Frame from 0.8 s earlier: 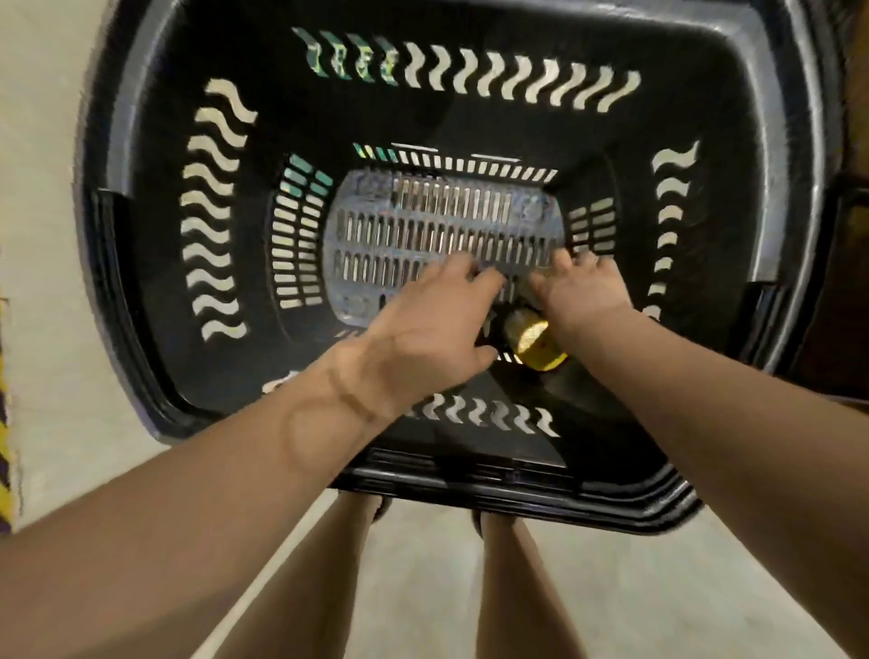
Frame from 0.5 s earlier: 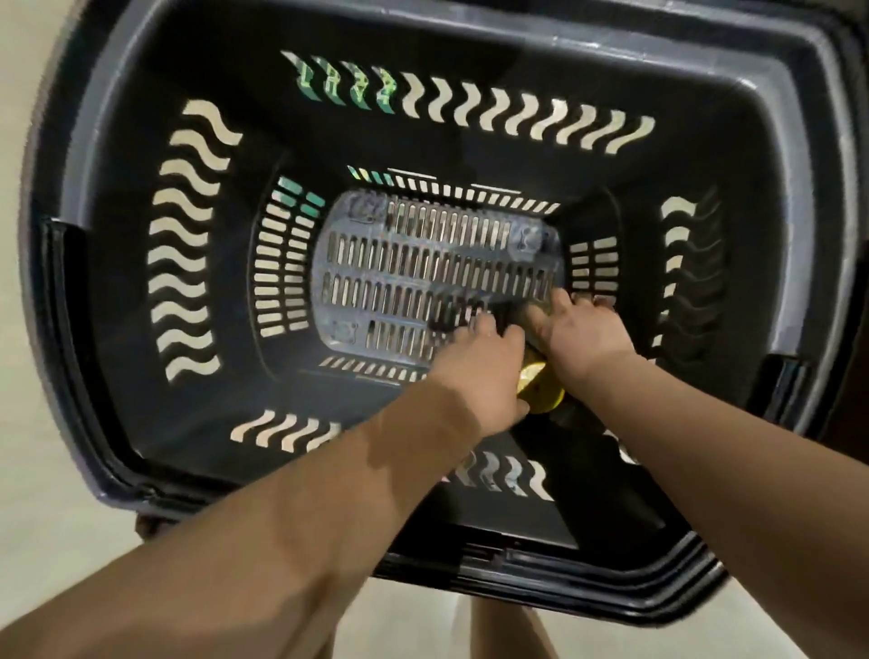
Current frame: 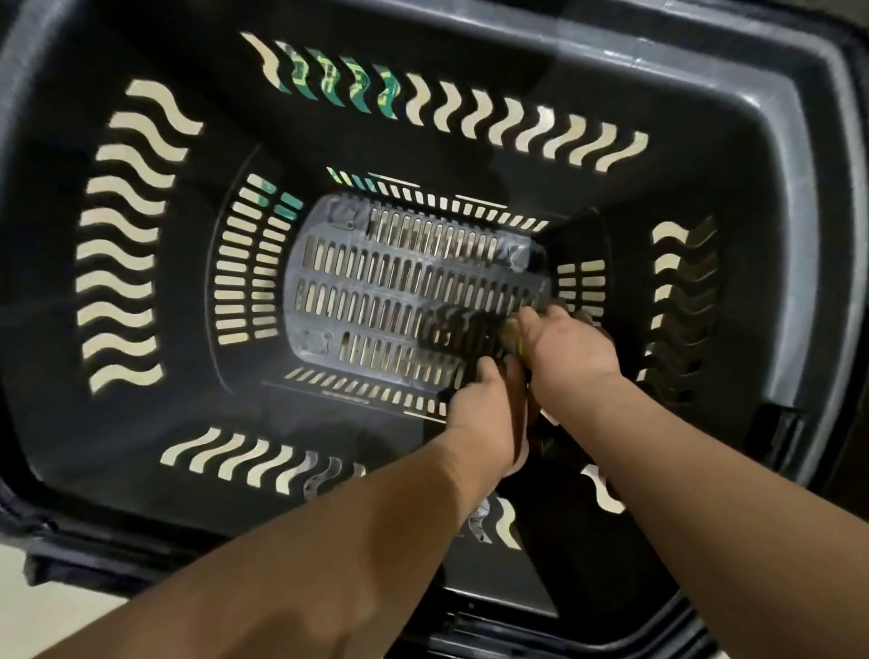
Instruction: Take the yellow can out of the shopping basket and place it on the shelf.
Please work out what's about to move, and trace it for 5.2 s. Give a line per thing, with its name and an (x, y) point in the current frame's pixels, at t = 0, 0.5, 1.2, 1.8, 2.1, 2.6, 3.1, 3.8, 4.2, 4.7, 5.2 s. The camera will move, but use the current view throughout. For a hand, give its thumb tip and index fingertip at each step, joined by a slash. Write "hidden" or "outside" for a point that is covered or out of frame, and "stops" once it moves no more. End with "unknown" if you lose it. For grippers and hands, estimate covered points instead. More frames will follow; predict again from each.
yellow can with cartoon label: (481, 381) (448, 338) hidden hidden hidden hidden hidden hidden hidden hidden hidden
yellow can with cartoon label: (513, 334) (537, 319) hidden hidden hidden hidden hidden hidden hidden hidden hidden
left hand: (512, 420)/(495, 358) (465, 372)/(451, 267) unknown
right hand: (541, 361)/(526, 314) (516, 358)/(565, 277) unknown

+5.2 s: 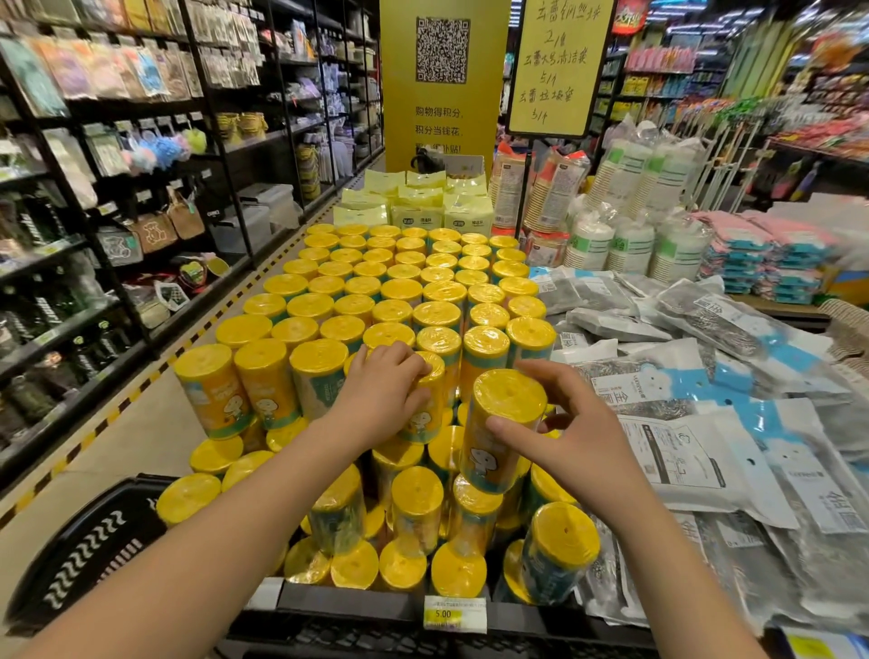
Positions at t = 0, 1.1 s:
yellow can with cartoon label: (500, 428) (467, 385)
left hand: (429, 388)/(428, 364) (482, 441)/(446, 392)
right hand: (493, 424)/(518, 363) (456, 380)/(476, 359)

